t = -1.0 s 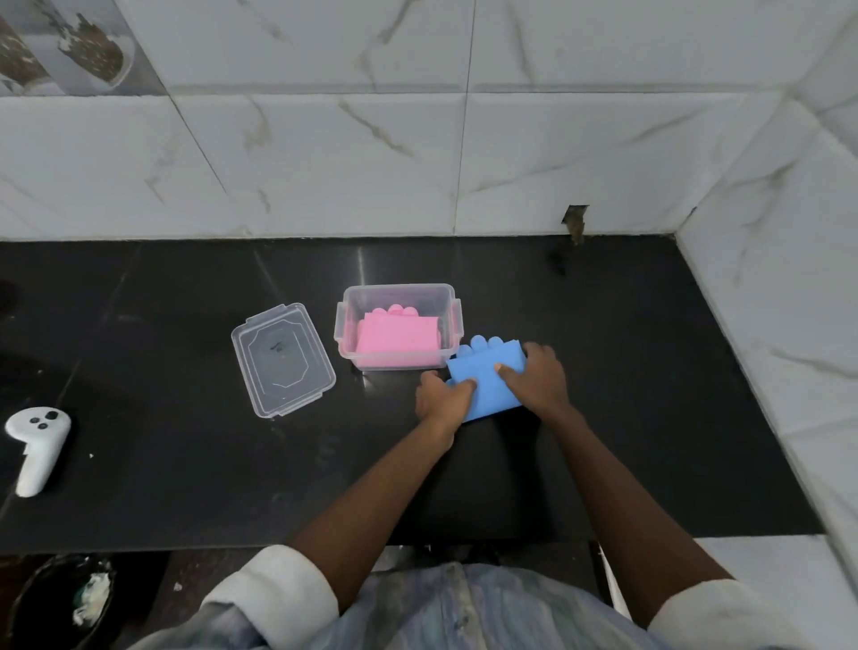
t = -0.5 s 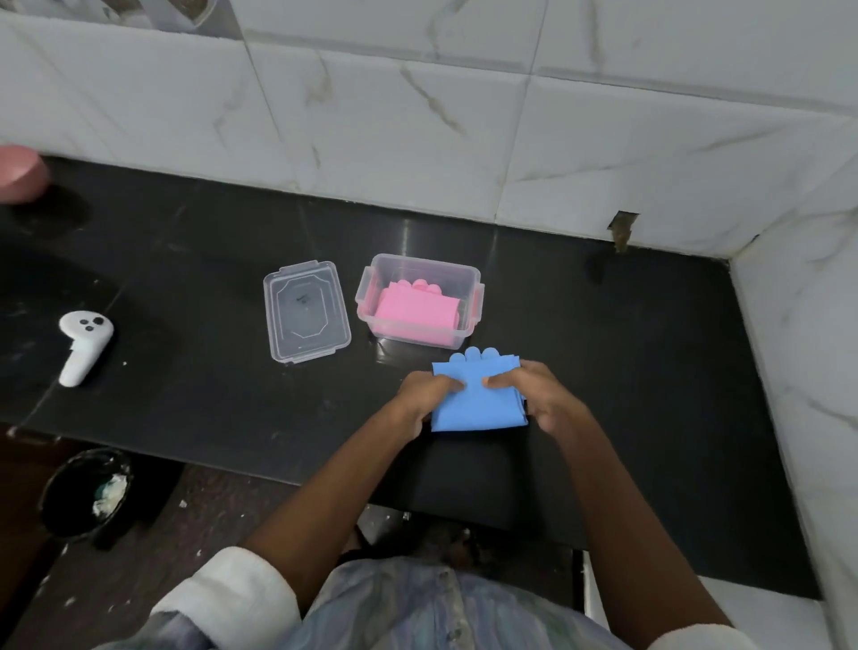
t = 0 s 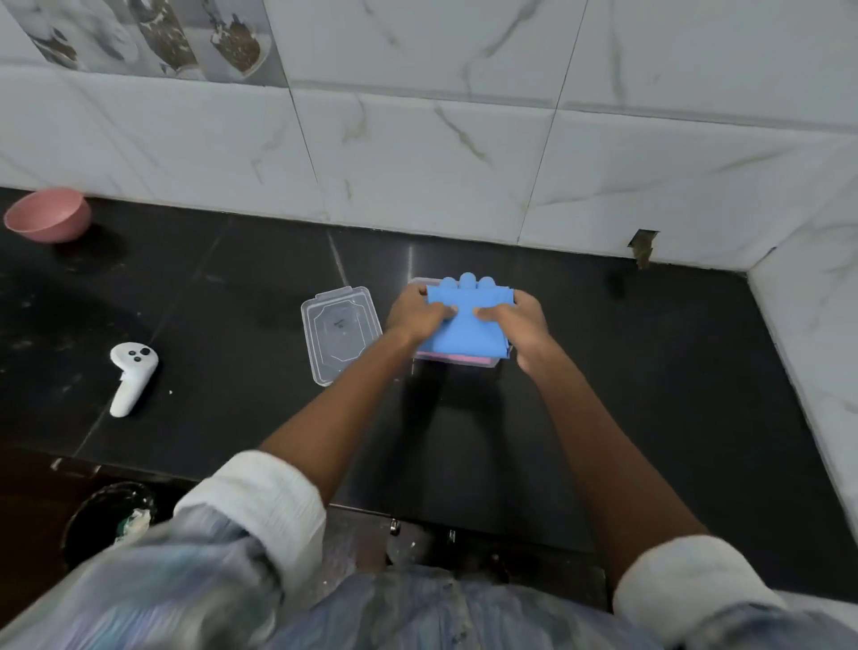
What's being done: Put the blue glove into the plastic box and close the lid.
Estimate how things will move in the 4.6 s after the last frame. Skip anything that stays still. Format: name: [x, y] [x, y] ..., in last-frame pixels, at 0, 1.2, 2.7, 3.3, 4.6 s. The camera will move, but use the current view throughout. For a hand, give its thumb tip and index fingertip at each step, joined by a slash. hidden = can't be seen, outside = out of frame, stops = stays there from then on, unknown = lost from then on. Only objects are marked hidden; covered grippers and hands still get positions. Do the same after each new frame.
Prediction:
blue glove: [468, 318] [456, 324] [451, 355] stops
clear plastic lid: [342, 334] [342, 334] [351, 351] [374, 296] [465, 353]
clear plastic box: [459, 328] [458, 330] [463, 356] stops
left hand: [454, 313]/[441, 299] [453, 327]/[447, 308] [318, 347]/[311, 355] [341, 276]/[358, 294] [424, 327]/[416, 308]
right hand: [478, 317]/[484, 304] [471, 315]/[477, 296] [362, 351]/[369, 341] [412, 300]/[404, 294] [511, 342]/[510, 350]

